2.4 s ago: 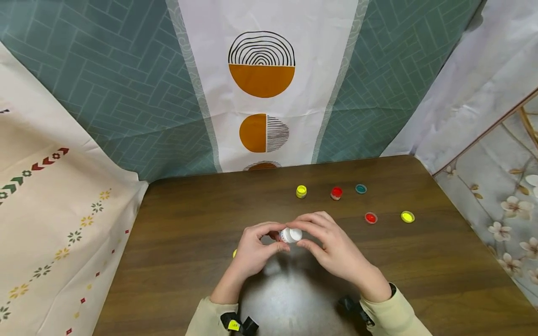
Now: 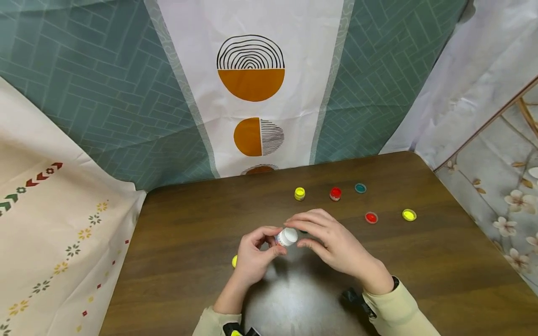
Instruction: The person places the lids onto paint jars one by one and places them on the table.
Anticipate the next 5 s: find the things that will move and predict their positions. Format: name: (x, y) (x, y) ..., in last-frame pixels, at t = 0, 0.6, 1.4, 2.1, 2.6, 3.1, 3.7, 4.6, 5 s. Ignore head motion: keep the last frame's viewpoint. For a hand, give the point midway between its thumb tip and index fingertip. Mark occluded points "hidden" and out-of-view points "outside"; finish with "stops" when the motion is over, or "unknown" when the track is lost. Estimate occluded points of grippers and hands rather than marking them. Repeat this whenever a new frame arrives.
white paint jar: (283, 239) (283, 241) (281, 238) (283, 240) (282, 238) (283, 241) (283, 243) (279, 236) (273, 233)
white jar lid: (289, 236) (290, 238) (287, 236) (291, 236) (288, 236) (291, 238) (290, 240) (284, 232) (270, 230)
left hand: (283, 243) (285, 243) (281, 241) (285, 243) (282, 241) (285, 244) (287, 246) (279, 239) (273, 233)

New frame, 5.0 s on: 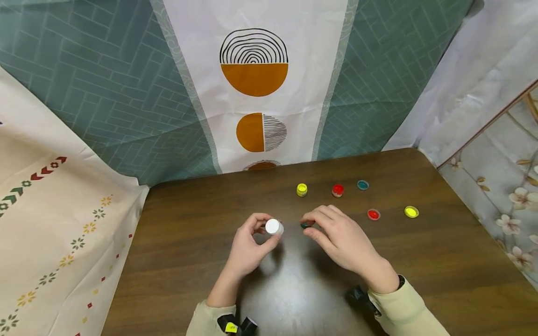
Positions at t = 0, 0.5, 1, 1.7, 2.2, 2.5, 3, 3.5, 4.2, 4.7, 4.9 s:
white paint jar: (275, 229) (268, 247) (268, 252) (267, 254) (267, 254) (267, 254) (267, 254) (267, 254) hidden hidden hidden
white jar lid: (272, 226) (267, 244) (267, 250) (266, 251) (266, 251) (266, 251) (266, 251) (266, 251) hidden hidden hidden
dark green paint jar: (305, 223) (305, 223) (305, 223) (305, 223) (305, 223) (305, 223) (306, 222) (307, 223) (298, 224) (284, 224) (284, 223)
left hand: (276, 229) (269, 249) (269, 257) (278, 241) (299, 230) (301, 222) (304, 221) (306, 223) (300, 223) (284, 225) (284, 223)
right hand: (301, 229) (320, 234) (322, 236) (330, 233) (347, 230) (350, 231) (348, 234) (349, 233) (373, 192) (361, 183) (358, 184)

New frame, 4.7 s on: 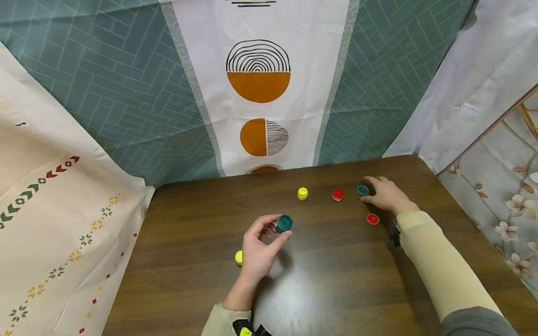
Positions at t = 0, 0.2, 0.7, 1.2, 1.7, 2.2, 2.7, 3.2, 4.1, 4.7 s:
dark green jar lid: (362, 189) (362, 189) (362, 189) (362, 190) (363, 190) (363, 190) (361, 188) (336, 194) (301, 214) (297, 222)
right hand: (361, 188) (358, 189) (356, 191) (357, 192) (357, 193) (357, 194) (354, 190) (333, 198) (294, 215) (294, 223)

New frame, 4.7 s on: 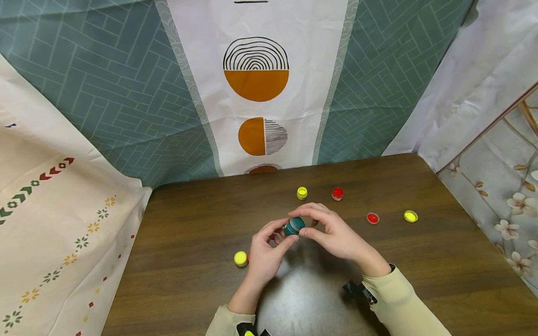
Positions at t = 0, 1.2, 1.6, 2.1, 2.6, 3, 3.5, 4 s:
dark green paint jar: (291, 229) (294, 235) (293, 229) (294, 233) (293, 231) (294, 233) (296, 233) (299, 238)
dark green jar lid: (297, 224) (300, 234) (298, 226) (301, 229) (299, 229) (301, 231) (302, 231) (306, 236)
left hand: (292, 228) (298, 235) (294, 230) (296, 234) (295, 231) (297, 234) (297, 233) (301, 238)
right hand: (293, 224) (304, 231) (298, 226) (300, 233) (298, 230) (299, 235) (301, 231) (301, 240)

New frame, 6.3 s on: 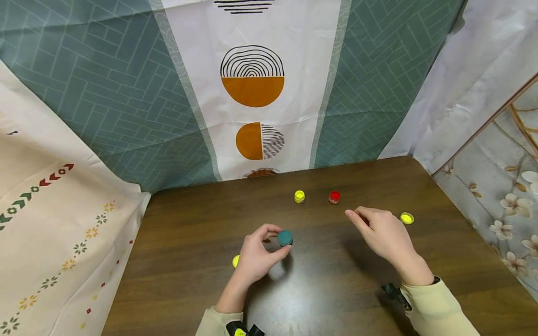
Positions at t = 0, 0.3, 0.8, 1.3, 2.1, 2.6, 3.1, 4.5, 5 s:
dark green paint jar: (285, 240) (286, 250) (286, 257) stops
dark green jar lid: (285, 237) (286, 247) (286, 255) stops
yellow paint jar: (299, 196) (299, 196) (299, 196) (299, 196) (299, 196) (301, 196) (292, 190) (280, 221) (295, 231)
red jar lid: (369, 220) (369, 220) (369, 220) (369, 220) (369, 220) (369, 220) (371, 219) (360, 217) (323, 221)
left hand: (285, 241) (286, 251) (286, 259) (287, 237) (297, 198) (299, 198) (290, 193) (280, 224) (296, 233)
right hand: (350, 221) (363, 220) (365, 223) (367, 221) (369, 220) (371, 221) (369, 222) (353, 218) (318, 222)

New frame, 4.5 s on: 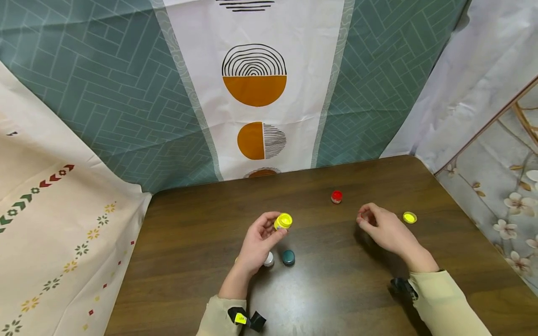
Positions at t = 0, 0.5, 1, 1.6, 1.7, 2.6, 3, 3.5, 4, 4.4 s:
yellow paint jar: (283, 222) (299, 231) (299, 234) (300, 235) (300, 235) (273, 219) (297, 231) (299, 235) (295, 231) (295, 231)
red jar lid: (363, 217) (327, 221) (307, 230) (309, 232) (309, 232) (318, 222) (310, 226) (308, 231) (346, 225) (369, 221)
left hand: (283, 224) (299, 234) (299, 235) (299, 238) (299, 238) (272, 223) (294, 235) (297, 238) (292, 234) (292, 234)
right hand: (356, 218) (322, 222) (302, 233) (304, 234) (304, 233) (313, 223) (305, 228) (304, 233) (351, 214) (368, 225)

